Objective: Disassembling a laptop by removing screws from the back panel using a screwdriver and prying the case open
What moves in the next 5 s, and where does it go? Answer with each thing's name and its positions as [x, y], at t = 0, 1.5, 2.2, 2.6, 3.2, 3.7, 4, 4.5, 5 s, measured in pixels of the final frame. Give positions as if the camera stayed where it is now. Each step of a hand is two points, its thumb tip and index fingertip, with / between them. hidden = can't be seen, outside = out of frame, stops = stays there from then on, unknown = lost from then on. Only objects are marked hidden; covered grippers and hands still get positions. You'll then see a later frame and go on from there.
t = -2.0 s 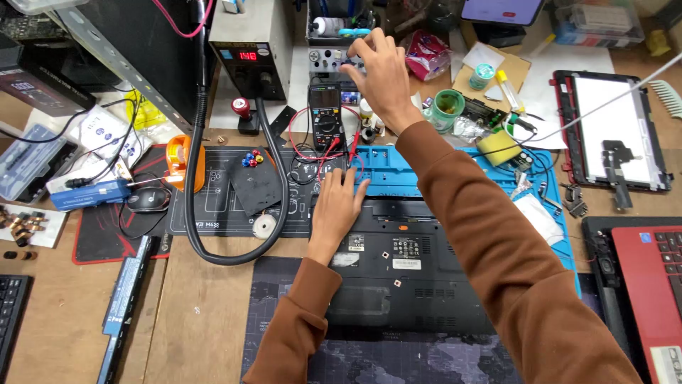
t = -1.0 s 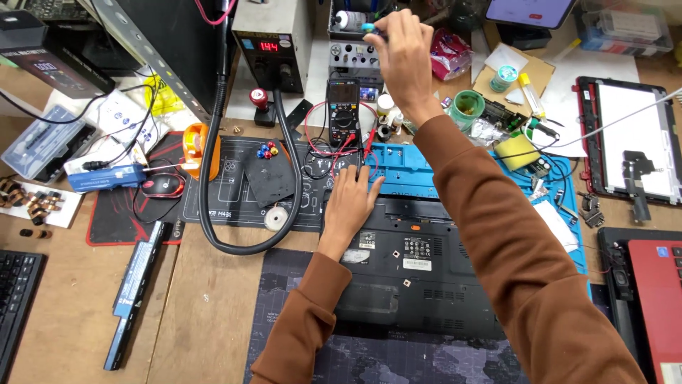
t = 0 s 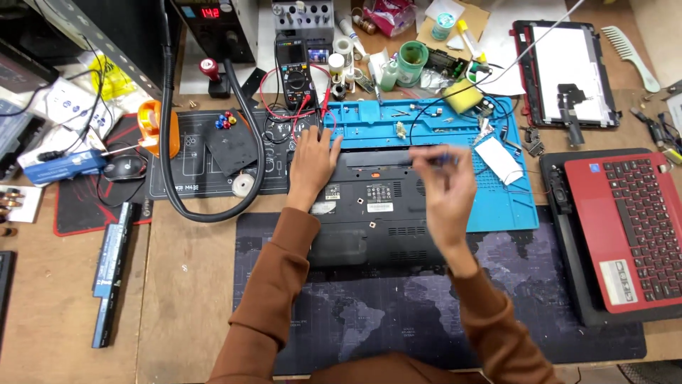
black precision screwdriver: [439, 160] [449, 207] [444, 208] [445, 208] [509, 126] [470, 106] [468, 107] [469, 106] [461, 97]
left hand: [342, 138]/[329, 138] [347, 164]/[336, 146] [349, 162]/[336, 146] [347, 161]/[335, 145] [377, 149]/[379, 132] [459, 125]/[472, 110] [462, 123]/[471, 114] [458, 118]/[467, 115] [459, 113]/[469, 110]
right hand: [417, 158]/[428, 155] [467, 203]/[497, 204] [458, 205]/[487, 204] [459, 205]/[487, 203] [504, 123]/[542, 121] [474, 104]/[490, 89] [467, 110]/[484, 96] [464, 106]/[489, 92] [462, 97]/[481, 79]

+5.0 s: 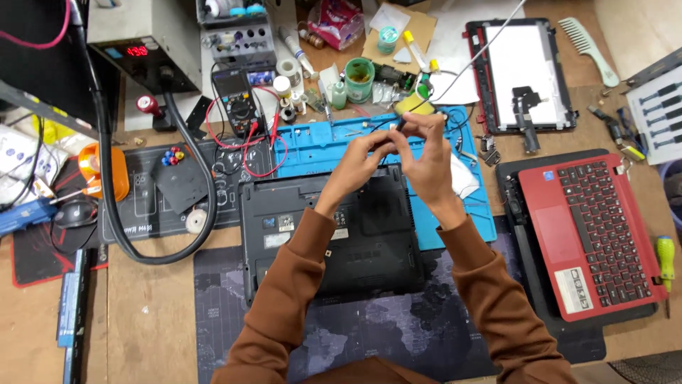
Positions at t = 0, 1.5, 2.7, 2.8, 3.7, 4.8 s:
black precision screwdriver: [394, 130] [383, 134] [393, 142] [388, 137] [396, 137] [420, 151]
left hand: [396, 144]/[406, 141] [390, 147]/[392, 145] [399, 152]/[407, 149] [396, 145]/[403, 139] [397, 147]/[397, 149] [356, 177]/[356, 161]
right hand: [393, 132]/[408, 116] [376, 134]/[392, 128] [438, 88]/[442, 75] [443, 90]/[440, 92] [380, 155]/[390, 133] [428, 149]/[435, 138]

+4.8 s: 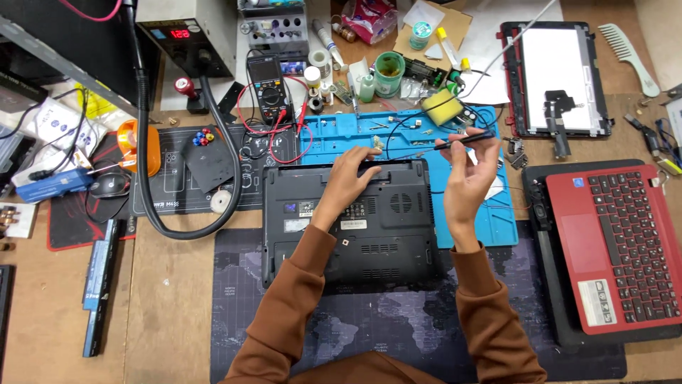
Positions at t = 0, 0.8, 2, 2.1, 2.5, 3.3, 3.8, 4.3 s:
black precision screwdriver: [450, 144] [450, 150] [435, 166] [434, 166] [423, 166] [386, 188] [382, 196] [383, 194]
left hand: [381, 169]/[382, 154] [377, 172]/[378, 161] [374, 161]/[368, 173] [373, 161]/[367, 170] stops
right hand: [459, 143]/[466, 132] [462, 149]/[468, 139] [454, 160]/[461, 158] [453, 161]/[460, 160] [438, 159]/[454, 145] [396, 166]/[412, 152] [391, 167]/[393, 162] [405, 129]/[404, 125]

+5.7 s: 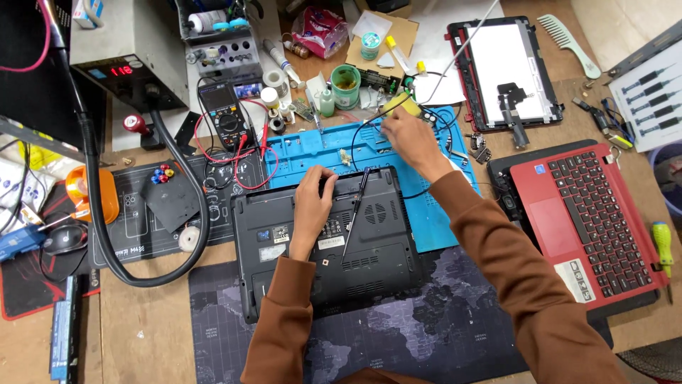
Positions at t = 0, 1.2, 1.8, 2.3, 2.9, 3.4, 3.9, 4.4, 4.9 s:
small crumpled beige scrap: [345, 157] [345, 157] [345, 157] [345, 156] [384, 142] hidden hidden hidden hidden
left hand: [336, 175]/[334, 180] [337, 176]/[335, 180] [338, 177]/[336, 181] [337, 176]/[334, 180] [336, 176]/[333, 180] [335, 176]/[333, 181] [336, 177]/[333, 181] [335, 177]/[333, 180] [260, 171]/[255, 173]
right hand: [383, 129]/[385, 131] [432, 147]/[417, 141] [430, 156]/[416, 144] [343, 170]/[346, 148] [386, 147]/[386, 139] [370, 152]/[369, 148] [399, 149]/[403, 152] [373, 156]/[366, 153] [275, 129]/[284, 131]

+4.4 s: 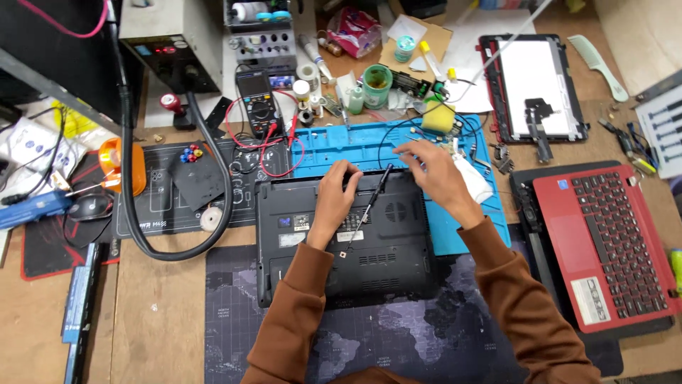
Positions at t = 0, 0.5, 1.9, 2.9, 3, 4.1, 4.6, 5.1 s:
purple toothbrush: hidden hidden [394, 139] [450, 147] [420, 146] [425, 135] [426, 117] [422, 122]
left hand: [361, 173]/[359, 176] [289, 159]/[284, 161] [295, 163]/[289, 167] stops
right hand: [402, 155]/[395, 152] [311, 119]/[319, 122] [339, 161]/[333, 161] [398, 150]/[393, 145] [390, 145]/[384, 140] [394, 138]/[385, 129] [394, 125]/[380, 121] [392, 127]/[382, 131]

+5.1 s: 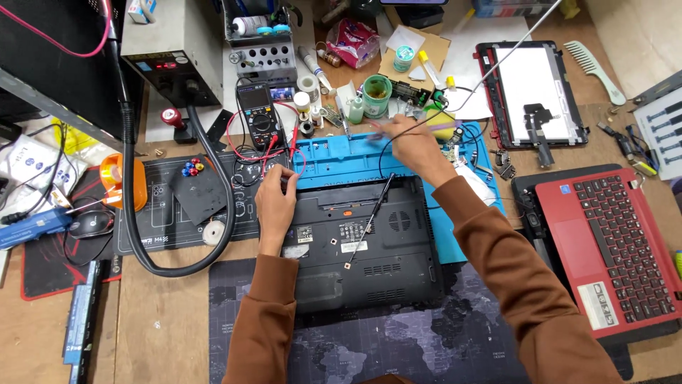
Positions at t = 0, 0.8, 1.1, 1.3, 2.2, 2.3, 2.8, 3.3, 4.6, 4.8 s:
purple toothbrush: [424, 129] [427, 134] [443, 141] [449, 144] [466, 144] [454, 149] [447, 122] [443, 125] [454, 153] [450, 161]
right hand: [394, 135]/[384, 139] [396, 132]/[385, 129] [411, 139]/[401, 131] [414, 139]/[407, 132] [426, 139]/[421, 133] [411, 146]/[403, 139] [419, 131]/[409, 134] [410, 142]/[393, 134] [422, 147]/[411, 142] [405, 148]/[397, 143]

